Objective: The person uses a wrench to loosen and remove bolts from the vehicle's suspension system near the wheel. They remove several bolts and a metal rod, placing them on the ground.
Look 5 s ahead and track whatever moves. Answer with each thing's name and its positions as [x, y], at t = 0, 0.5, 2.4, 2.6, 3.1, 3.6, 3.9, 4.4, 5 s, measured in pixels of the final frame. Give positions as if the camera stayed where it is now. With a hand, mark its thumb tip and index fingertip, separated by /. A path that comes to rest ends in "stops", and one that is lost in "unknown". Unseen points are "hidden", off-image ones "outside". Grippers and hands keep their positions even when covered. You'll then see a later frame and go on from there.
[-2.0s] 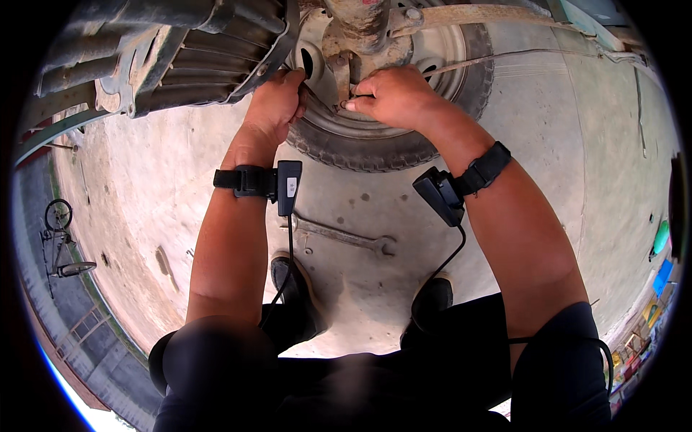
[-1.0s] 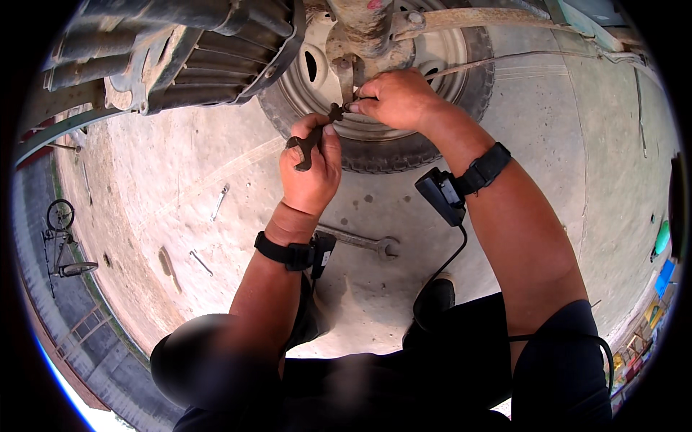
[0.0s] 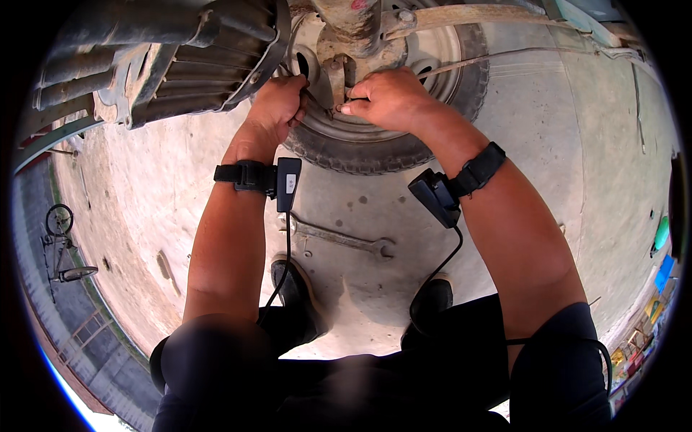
dark open-end wrench: [303, 90] [286, 130] [286, 131] [304, 141] [301, 132] [297, 95] [304, 89] [280, 120] [313, 147]
left hand: [307, 77]/[310, 86] [302, 122]/[301, 119] [300, 119]/[300, 120] [316, 132]/[310, 126] [319, 123]/[314, 119] [297, 83]/[305, 94] [312, 74]/[311, 86] [299, 110]/[300, 112] [324, 137]/[317, 129]

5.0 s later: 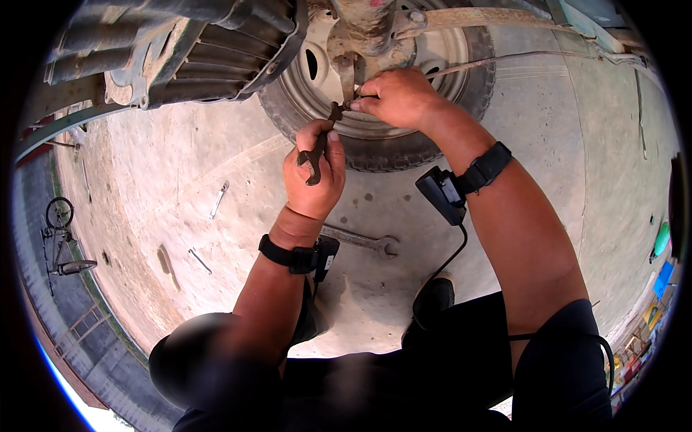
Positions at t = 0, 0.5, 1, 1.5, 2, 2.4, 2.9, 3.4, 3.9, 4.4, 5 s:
dark open-end wrench: [320, 144] [298, 99] [315, 86] [285, 118] [317, 139] [304, 91] [300, 87] [310, 137] [319, 139] [305, 91] [294, 91]
left hand: [332, 134]/[325, 126] [312, 92]/[315, 101] [319, 75]/[321, 86] [301, 109]/[304, 110] [329, 128]/[323, 122] [307, 80]/[313, 90] [297, 74]/[302, 84] [321, 128]/[315, 122] [334, 131]/[325, 124] [307, 80]/[312, 86] [279, 72]/[288, 83]

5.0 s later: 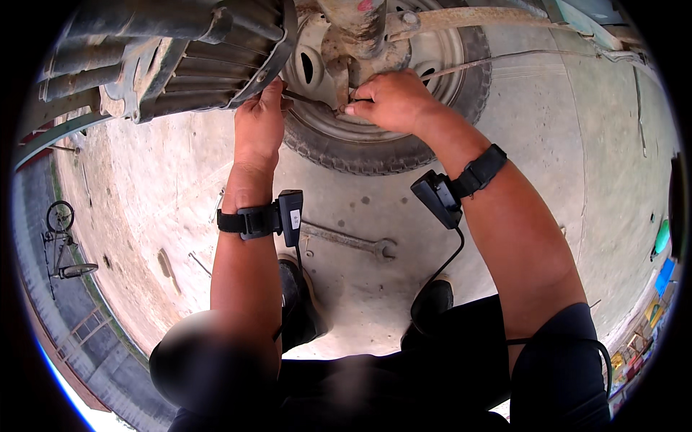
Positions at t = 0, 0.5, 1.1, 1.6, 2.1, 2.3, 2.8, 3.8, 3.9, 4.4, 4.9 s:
dark open-end wrench: [290, 95] [336, 145] [340, 143] [274, 119] [261, 160] [262, 168] [307, 179] [306, 152] [288, 121] [294, 107] [294, 99]
left hand: [274, 77]/[284, 87] [330, 107]/[337, 121] [332, 104]/[342, 120] [292, 118]/[296, 126] [267, 131]/[272, 137] [282, 140]/[281, 137] [330, 155]/[322, 148] [334, 133]/[325, 126] [315, 104]/[310, 102] [292, 84]/[302, 94] [286, 76]/[299, 90]
right hand: [352, 111]/[362, 100] [351, 109]/[361, 98] [352, 109]/[362, 99] [356, 108]/[361, 97] [367, 101]/[372, 89] [371, 98]/[375, 85] [370, 100]/[370, 88] [370, 100]/[374, 88] [368, 100]/[372, 89] stops

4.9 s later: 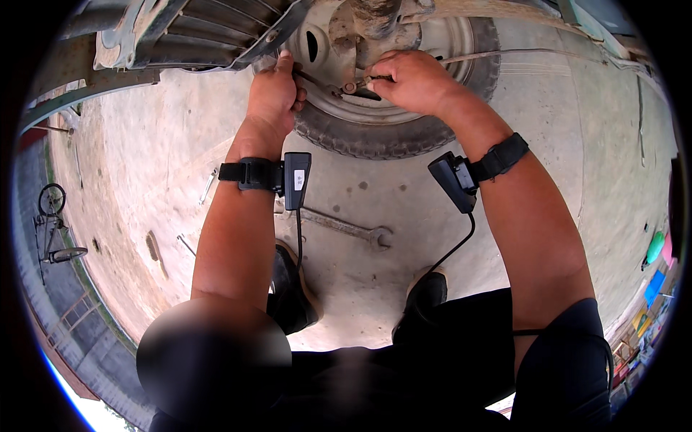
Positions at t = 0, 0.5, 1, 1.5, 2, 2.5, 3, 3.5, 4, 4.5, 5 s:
dark open-end wrench: [297, 72] [274, 77] [379, 201] [379, 201] [379, 201] [386, 196] [381, 203] [295, 148] [234, 164] [274, 158] [297, 152]
left hand: [288, 53]/[301, 68] [271, 56]/[286, 71] [361, 157]/[353, 167] [338, 83]/[348, 96] [337, 80]/[345, 100] [391, 193]/[371, 190] [381, 214]/[376, 209] [316, 144]/[316, 147] [277, 135]/[280, 130] [325, 127]/[313, 119] [333, 139]/[332, 126]

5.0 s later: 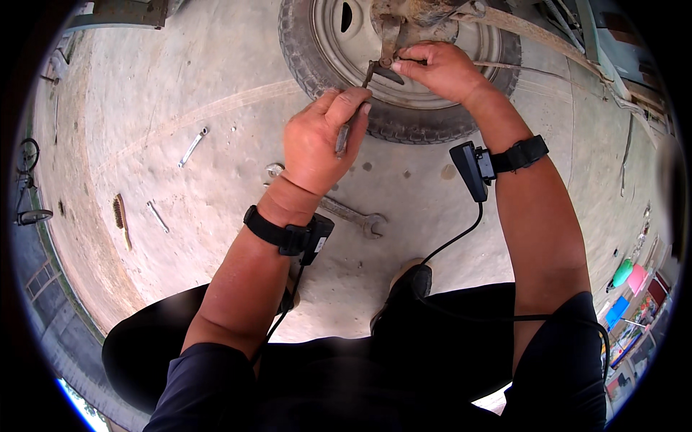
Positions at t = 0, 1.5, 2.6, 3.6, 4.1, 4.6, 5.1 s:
dark open-end wrench: [356, 104] [365, 79] [355, 30] [326, 57] [308, 76] [312, 94] [340, 96]
small rusty nut: [374, 66] [372, 65] [365, 66] [366, 69] [348, 88] [345, 96] [376, 85]
left hand: [361, 109]/[366, 95] [367, 86]/[368, 74] [349, 19]/[349, 33] [327, 52]/[329, 57] [294, 66]/[306, 73] [296, 81]/[308, 85] [319, 73]/[329, 81]
right hand: [394, 69]/[404, 57] [392, 70]/[399, 59] [389, 71]/[396, 59] [389, 69]/[394, 58] [389, 69]/[393, 59] [405, 62]/[408, 43] [404, 110]/[379, 85]

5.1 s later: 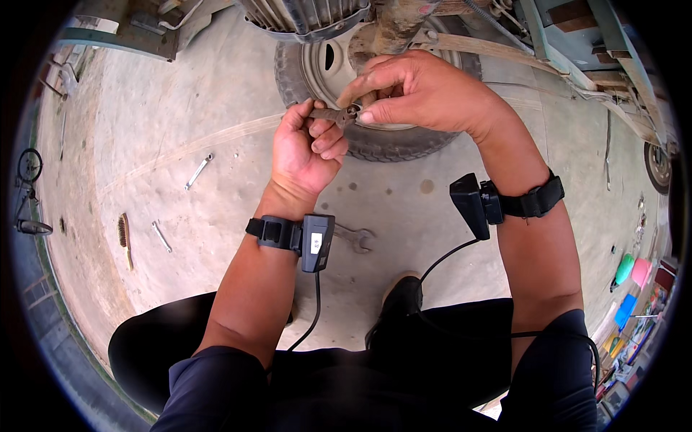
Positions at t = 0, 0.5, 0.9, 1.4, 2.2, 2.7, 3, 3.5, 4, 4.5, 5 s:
dark open-end wrench: [321, 113] [323, 119] [340, 138] [376, 211] [365, 211] stops
small rusty nut: [354, 110] [356, 116] [371, 118] [399, 123] [371, 144] [368, 142] [368, 142] [364, 141] stops
left hand: [308, 102]/[315, 107] [315, 105]/[322, 110] [337, 129]/[344, 140] [381, 219]/[367, 221] [358, 142]/[371, 147] [360, 143]/[368, 139] [359, 144]/[363, 134] stops
right hand: [369, 121]/[351, 105] [369, 124]/[356, 109] [380, 117]/[369, 108] [399, 122]/[397, 121] [377, 144]/[372, 138] [374, 143]/[369, 135] [374, 142]/[370, 136] [372, 141]/[368, 135] [368, 139]/[365, 134] [366, 135]/[363, 134] [364, 132]/[365, 136]

